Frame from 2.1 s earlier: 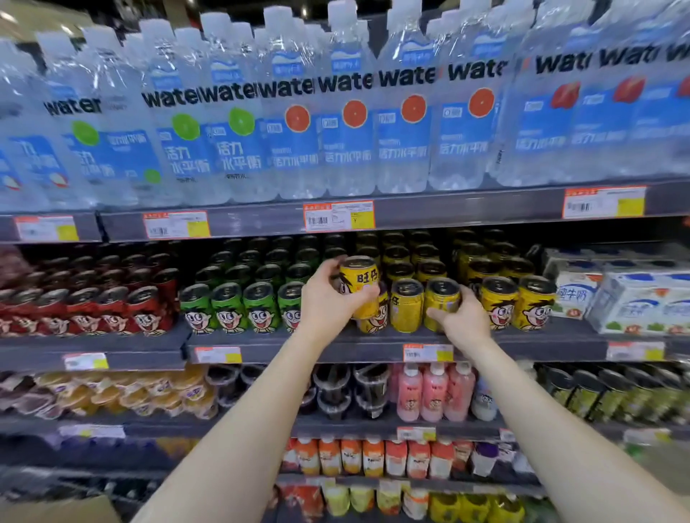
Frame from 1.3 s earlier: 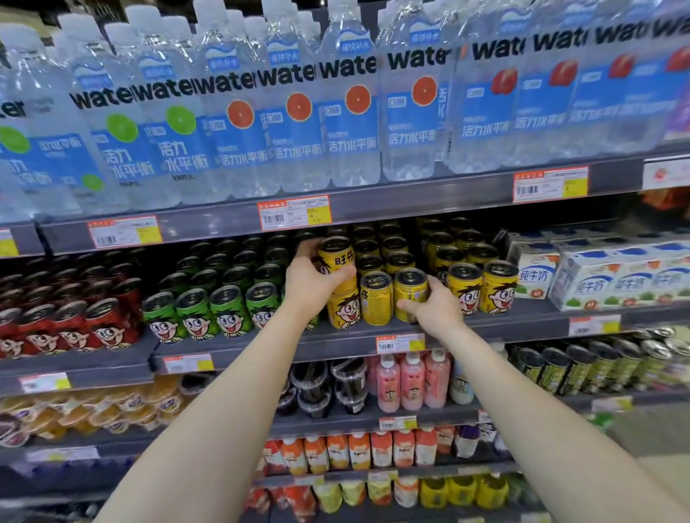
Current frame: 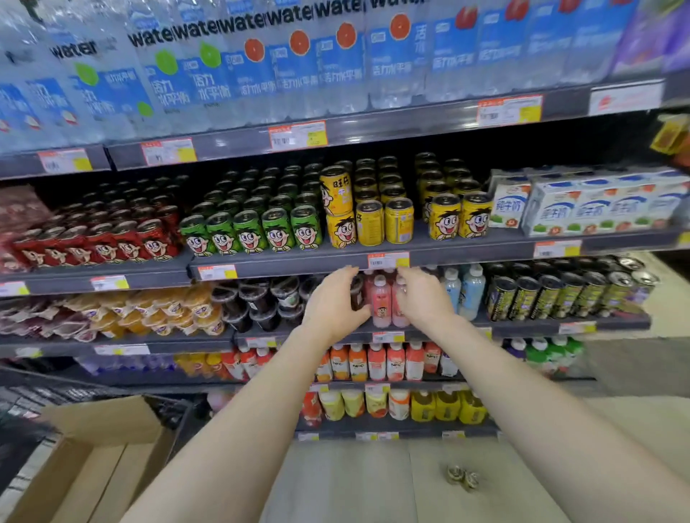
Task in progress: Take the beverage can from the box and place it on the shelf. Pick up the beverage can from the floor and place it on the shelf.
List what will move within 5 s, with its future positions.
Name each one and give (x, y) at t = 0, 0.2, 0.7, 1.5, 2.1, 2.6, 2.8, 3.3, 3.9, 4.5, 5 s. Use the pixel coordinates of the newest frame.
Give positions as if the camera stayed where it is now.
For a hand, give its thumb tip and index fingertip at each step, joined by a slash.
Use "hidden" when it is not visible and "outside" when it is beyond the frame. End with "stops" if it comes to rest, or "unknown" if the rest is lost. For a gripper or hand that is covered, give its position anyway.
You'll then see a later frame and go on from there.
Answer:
yellow cartoon beverage can: (454, 474) (454, 474) (454, 474) (454, 474) (453, 469) (462, 450) (475, 421) (493, 310) (424, 210) (327, 196) (323, 193)
yellow cartoon beverage can: (471, 480) (471, 480) (471, 480) (471, 480) (472, 477) (495, 453) (512, 420) (546, 307) (512, 194) (398, 181) (393, 181)
left hand: (370, 305)/(356, 267) (386, 354)/(372, 312) (479, 431)/(459, 383) (478, 475)/(453, 451) (464, 487)/(450, 469) (473, 461)/(457, 451) (489, 432)/(470, 422) (505, 324)/(488, 305) (450, 207)/(424, 196) (341, 202)/(330, 192) (334, 199)/(325, 189)
right hand: (404, 290)/(398, 273) (419, 337)/(415, 317) (521, 432)/(521, 412) (509, 483)/(515, 470) (466, 489)/(471, 473) (486, 464)/(493, 450) (505, 432)/(508, 414) (540, 321)/(537, 298) (502, 200)/(497, 184) (385, 187)/(395, 178) (380, 186)/(396, 179)

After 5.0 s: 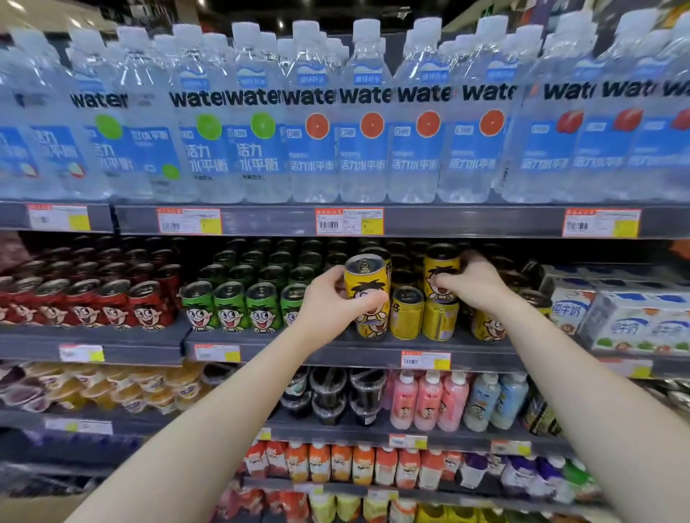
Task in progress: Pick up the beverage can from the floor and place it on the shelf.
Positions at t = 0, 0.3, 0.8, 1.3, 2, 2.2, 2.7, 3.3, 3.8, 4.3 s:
yellow cartoon beverage can: (367, 285) (374, 282) (401, 285) (410, 279) stops
yellow cartoon beverage can: (442, 273) (447, 277) (447, 281) (447, 289) stops
left hand: (382, 296)/(369, 279) (389, 293)/(376, 279) (418, 296)/(404, 280) (428, 289)/(412, 273) (378, 277)/(354, 251) (377, 285)/(346, 255) (380, 297)/(358, 263) (382, 292)/(362, 268) (376, 302)/(360, 272) (389, 301)/(363, 279)
right hand: (430, 279)/(446, 270) (440, 283)/(452, 273) (419, 252)/(427, 243) (396, 279)/(401, 262) (397, 267)/(414, 259) (399, 275)/(410, 262) (396, 274)/(407, 252) (403, 282)/(414, 241) (376, 274)/(385, 244) (408, 274)/(419, 243)

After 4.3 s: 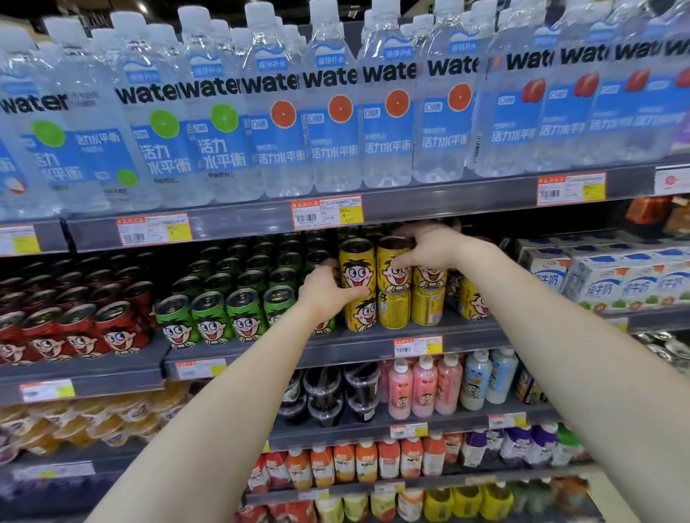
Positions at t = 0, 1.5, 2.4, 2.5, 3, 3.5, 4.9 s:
left hand: (375, 291)/(347, 273) (412, 326)/(400, 324) (432, 261)/(424, 237) stops
right hand: (392, 261)/(398, 230) (421, 305)/(440, 285) (424, 310)/(433, 286) (425, 312)/(434, 287) (427, 313)/(430, 291) (420, 314)/(427, 292) (417, 314)/(434, 296)

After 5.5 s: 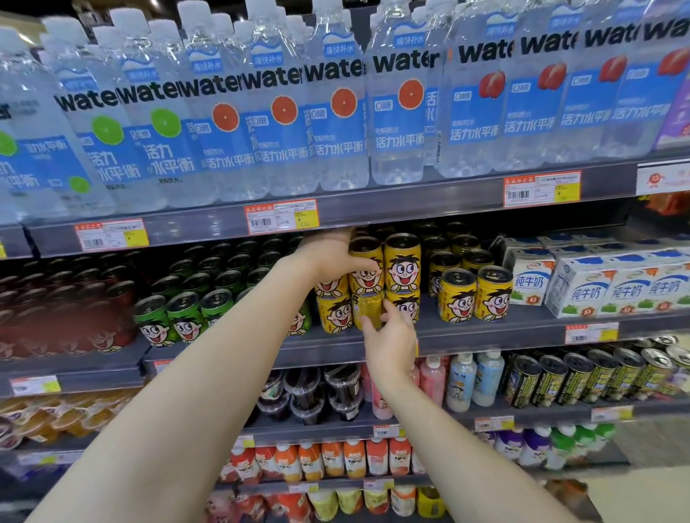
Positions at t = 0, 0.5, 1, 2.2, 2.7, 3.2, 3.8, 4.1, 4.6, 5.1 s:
left hand: (381, 264)/(364, 231) (376, 264)/(356, 233) (376, 263)/(357, 230) (369, 262)/(363, 236) stops
right hand: (365, 312)/(385, 300) (360, 304)/(375, 315) (358, 302)/(384, 294) (350, 301)/(386, 285) (353, 301)/(385, 287) (357, 303)/(388, 284) (356, 302)/(387, 284) (350, 303)/(382, 290) (347, 304)/(379, 290) (347, 303)/(381, 296)

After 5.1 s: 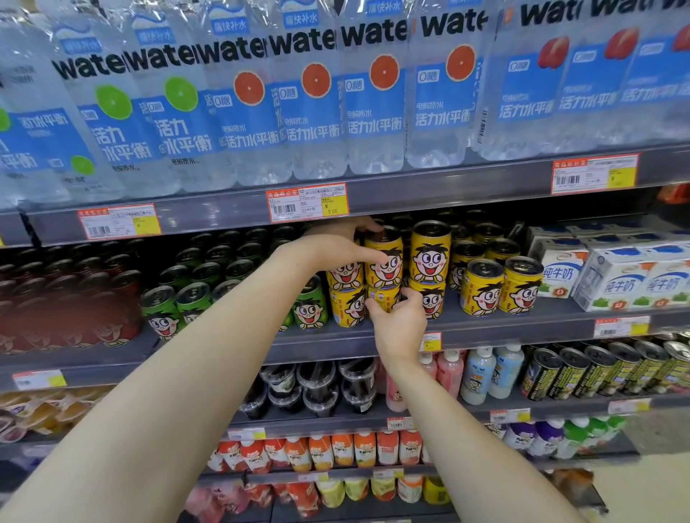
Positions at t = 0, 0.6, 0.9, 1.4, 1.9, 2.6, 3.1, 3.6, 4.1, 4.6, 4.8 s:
left hand: (390, 255)/(381, 226) (390, 254)/(380, 226) (392, 255)/(380, 226) (392, 254)/(381, 227) (395, 254)/(384, 227) (393, 254)/(382, 228) (386, 228)/(361, 216) (363, 305)/(329, 293) (362, 306)/(330, 295) (371, 310)/(323, 291) (365, 309)/(330, 299)
right hand: (368, 296)/(401, 288) (367, 298)/(396, 292) (369, 300)/(402, 295) (374, 303)/(401, 297) (373, 302)/(400, 297) (374, 303)/(400, 297) (378, 305)/(400, 299) (379, 306)/(398, 302) (381, 306)/(399, 301) (380, 304)/(405, 294) (378, 302)/(403, 296)

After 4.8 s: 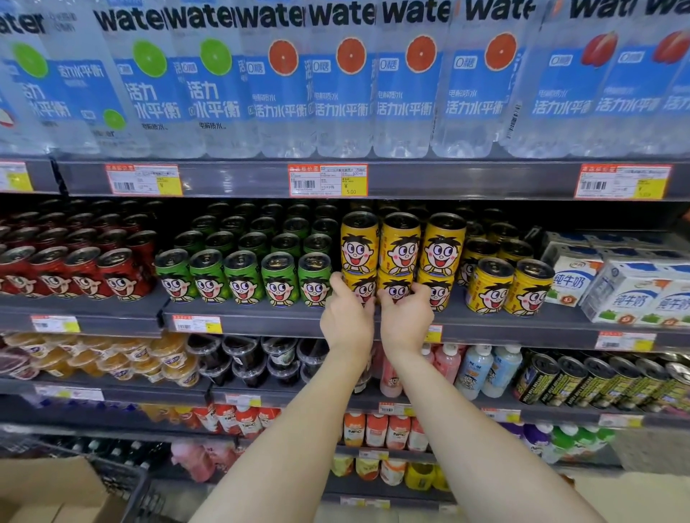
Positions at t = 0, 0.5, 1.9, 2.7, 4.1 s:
left hand: (371, 294)/(339, 280) (374, 294)/(341, 279) (406, 294)/(338, 269) (393, 295)/(338, 271) (373, 273)/(343, 243)
right hand: (385, 288)/(410, 285) (386, 288)/(409, 286) (421, 294)/(450, 279) (422, 296)/(441, 280) (435, 265)/(464, 243)

